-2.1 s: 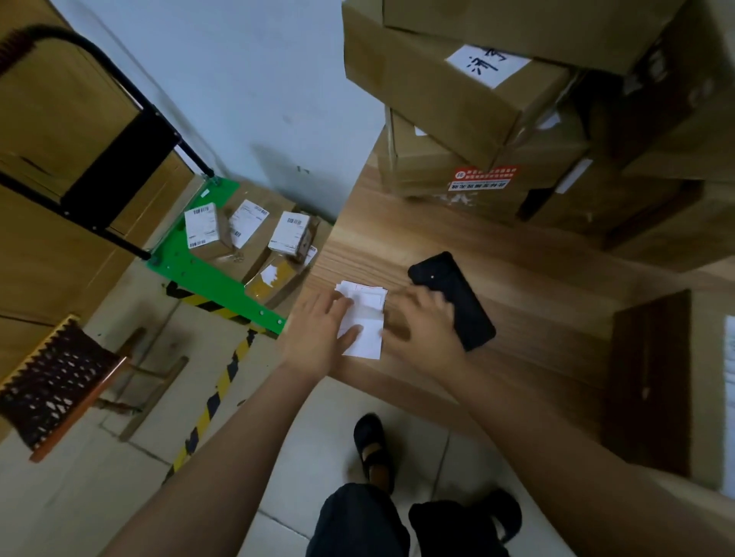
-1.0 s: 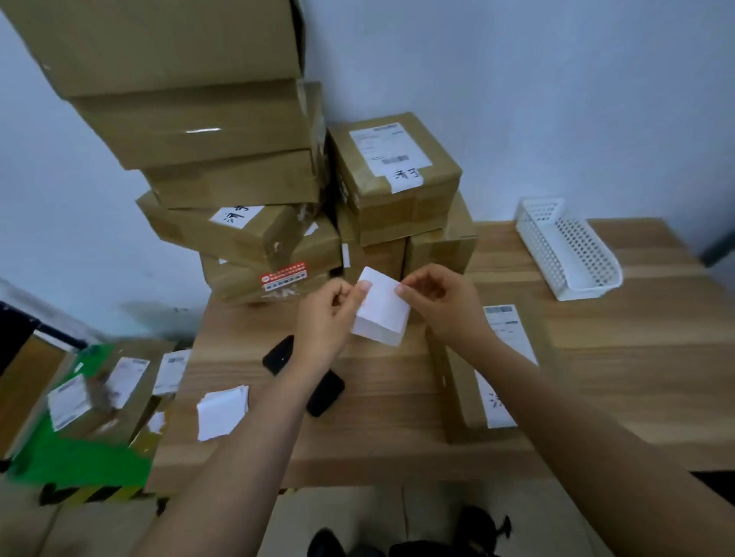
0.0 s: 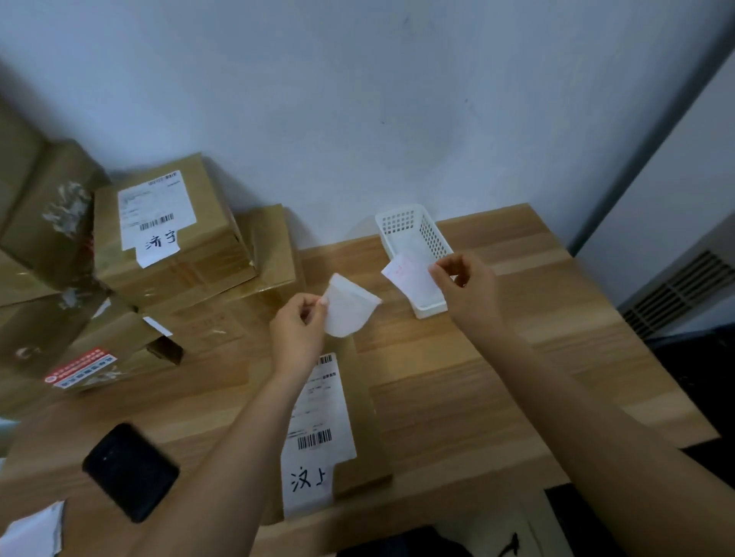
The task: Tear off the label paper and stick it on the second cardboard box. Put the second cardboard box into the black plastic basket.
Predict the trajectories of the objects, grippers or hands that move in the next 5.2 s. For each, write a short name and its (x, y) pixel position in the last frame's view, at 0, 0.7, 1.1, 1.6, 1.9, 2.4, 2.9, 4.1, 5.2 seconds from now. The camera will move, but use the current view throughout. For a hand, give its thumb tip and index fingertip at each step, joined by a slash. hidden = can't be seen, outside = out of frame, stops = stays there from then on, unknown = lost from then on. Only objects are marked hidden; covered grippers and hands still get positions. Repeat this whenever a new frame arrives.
flat cardboard box marked 汶上: (322, 427) (322, 427) (322, 427) (322, 427) (322, 427) (322, 427) (322, 427) (322, 427) (647, 478)
white sticker label with red print: (411, 277) (455, 263) (420, 292) (334, 383) (337, 429) (353, 466) (353, 465) outside outside
translucent label backing paper: (348, 306) (422, 274) hidden hidden hidden hidden hidden hidden hidden
left hand: (322, 297)/(326, 305) (412, 262)/(409, 258) (407, 271)/(403, 268) (312, 379)/(310, 394) (306, 430)/(306, 443) (327, 471)/(323, 463) (330, 472)/(324, 464) (349, 494)/(320, 441) outside/(593, 552)
right hand: (433, 267)/(436, 269) (471, 258)/(474, 261) (433, 277)/(437, 278) (355, 362)/(360, 357) (350, 404)/(356, 400) (370, 442)/(375, 438) (366, 449)/(375, 444) (359, 490)/(363, 439) outside

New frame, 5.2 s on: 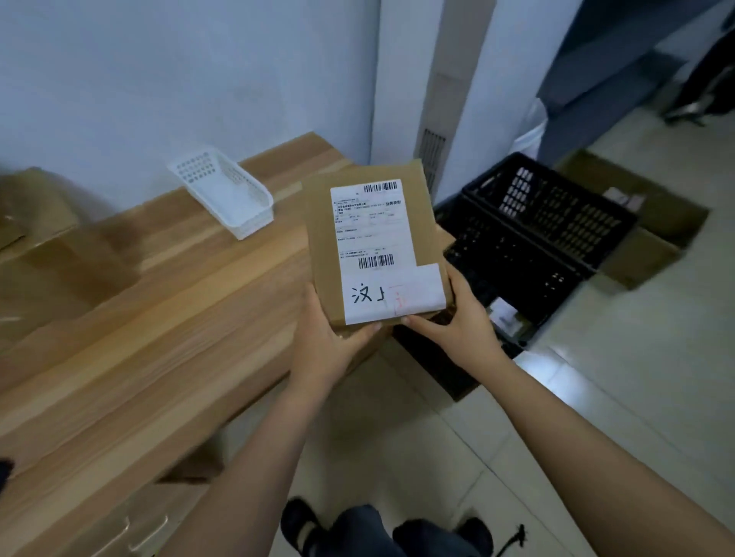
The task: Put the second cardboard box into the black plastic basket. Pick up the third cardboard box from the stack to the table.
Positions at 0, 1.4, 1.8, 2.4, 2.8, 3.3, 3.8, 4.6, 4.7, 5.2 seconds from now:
flat cardboard box marked 汶上: (374, 243) (540, 183) (513, 242) (497, 292) (493, 283) (497, 289) (506, 308) stops
left hand: (382, 324)/(334, 279) (541, 218)/(505, 207) (543, 265)/(498, 271) (522, 305)/(497, 314) (488, 295)/(461, 291) (503, 305)/(462, 307) (521, 328)/(481, 317) (542, 268)/(521, 263) (546, 267)/(525, 260) (517, 336)/(484, 317)
right hand: (404, 316)/(434, 260) (558, 214)/(554, 198) (533, 247)/(522, 237) (510, 288)/(498, 277) (517, 286)/(515, 273) (522, 292)/(513, 283) (530, 306)/(512, 281) (538, 253)/(520, 246) (538, 247)/(522, 240) (503, 305)/(471, 281)

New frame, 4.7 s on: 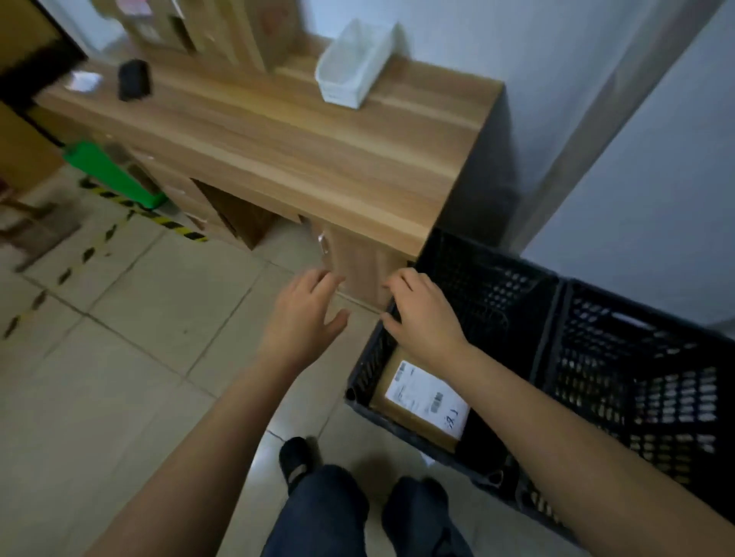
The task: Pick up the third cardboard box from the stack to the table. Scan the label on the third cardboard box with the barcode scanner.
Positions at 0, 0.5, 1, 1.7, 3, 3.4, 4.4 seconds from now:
cardboard box marked 济宁: hidden outside outside outside outside outside (174, 75)
left hand: (344, 315)/(338, 284) (52, 144)/(32, 93) outside outside outside outside (92, 48)/(87, 22)
right hand: (384, 309)/(383, 285) (90, 137)/(96, 101) outside outside outside (109, 4)/outside (106, 59)/(123, 31)

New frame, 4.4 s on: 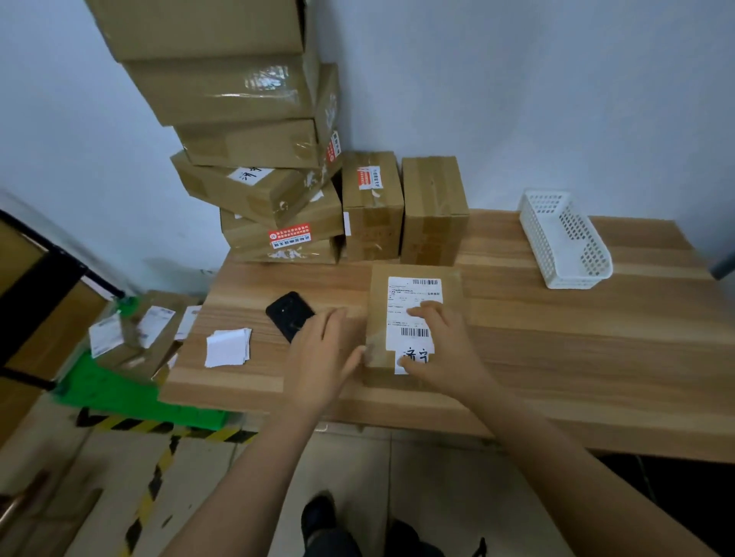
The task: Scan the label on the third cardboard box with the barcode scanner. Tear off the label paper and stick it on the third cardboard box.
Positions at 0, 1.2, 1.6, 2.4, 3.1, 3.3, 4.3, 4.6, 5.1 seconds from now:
black handheld barcode scanner: (292, 316) (291, 309) (343, 253) (462, 240) (478, 229) (477, 226) (308, 268) (285, 298) (297, 313)
left hand: (362, 346)/(344, 312) (261, 316)/(256, 295) (300, 269)/(297, 242) (416, 273)/(402, 246) (419, 304)/(404, 278) (416, 303)/(402, 276) (279, 296)/(266, 278) (233, 323)/(225, 311) (226, 360)/(223, 339)
right hand: (401, 360)/(408, 313) (278, 327)/(312, 301) (332, 280)/(364, 248) (473, 264)/(476, 225) (475, 232)/(449, 215) (475, 229)/(449, 214) (304, 295)/(325, 254) (271, 316)/(301, 292) (262, 326)/(281, 302)

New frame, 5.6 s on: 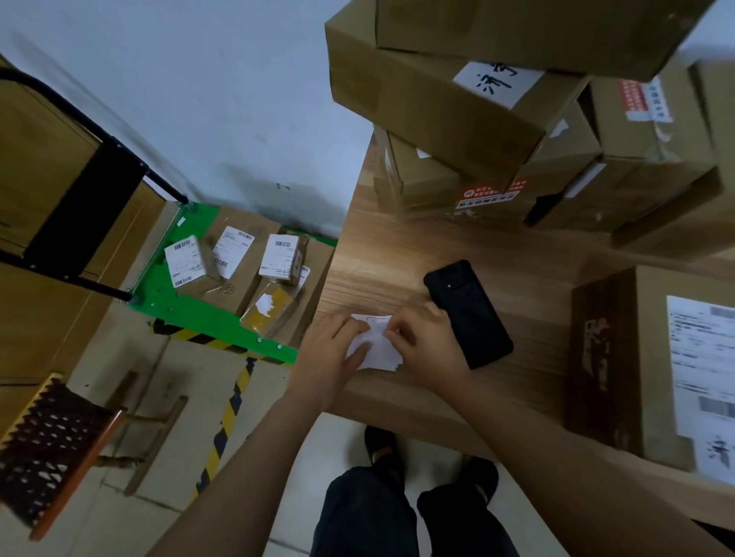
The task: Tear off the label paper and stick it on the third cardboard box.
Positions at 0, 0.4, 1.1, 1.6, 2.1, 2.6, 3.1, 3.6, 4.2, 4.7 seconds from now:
white sticker label with red print: (374, 341) (435, 283) outside outside hidden hidden hidden hidden hidden hidden
left hand: (370, 344)/(363, 330) (419, 275)/(415, 289) outside outside unknown
right hand: (388, 330)/(392, 335) (470, 266)/(471, 266) outside outside unknown

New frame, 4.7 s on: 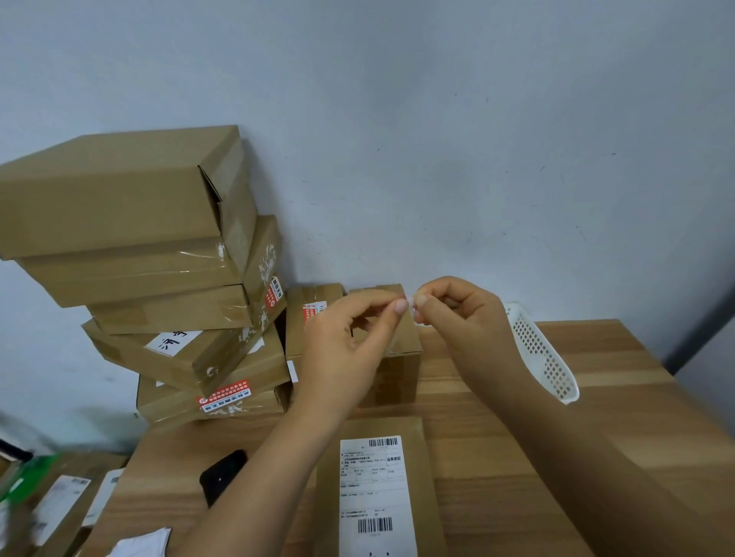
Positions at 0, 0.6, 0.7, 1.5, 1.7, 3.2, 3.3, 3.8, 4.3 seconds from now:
white sticker label with red print: (408, 306) (377, 301) (385, 304) (466, 346) (477, 354) (373, 465) (382, 485) outside outside
translucent label backing paper: hidden (412, 301) (427, 306) (529, 381) (527, 374) hidden (450, 451) stops
left hand: (403, 303)/(412, 299) (359, 303)/(368, 307) (362, 306)/(370, 311) (451, 339)/(452, 324) (459, 345)/(461, 340) (349, 453)/(349, 449) (357, 471)/(355, 468) outside outside/(371, 531)
right hand: (411, 297)/(410, 305) (415, 301)/(412, 313) (442, 305)/(439, 315) (542, 358)/(540, 363) (532, 367)/(530, 365) (396, 447)/(397, 451) (402, 461)/(403, 466) (432, 541)/(438, 535) (431, 549)/(443, 532)

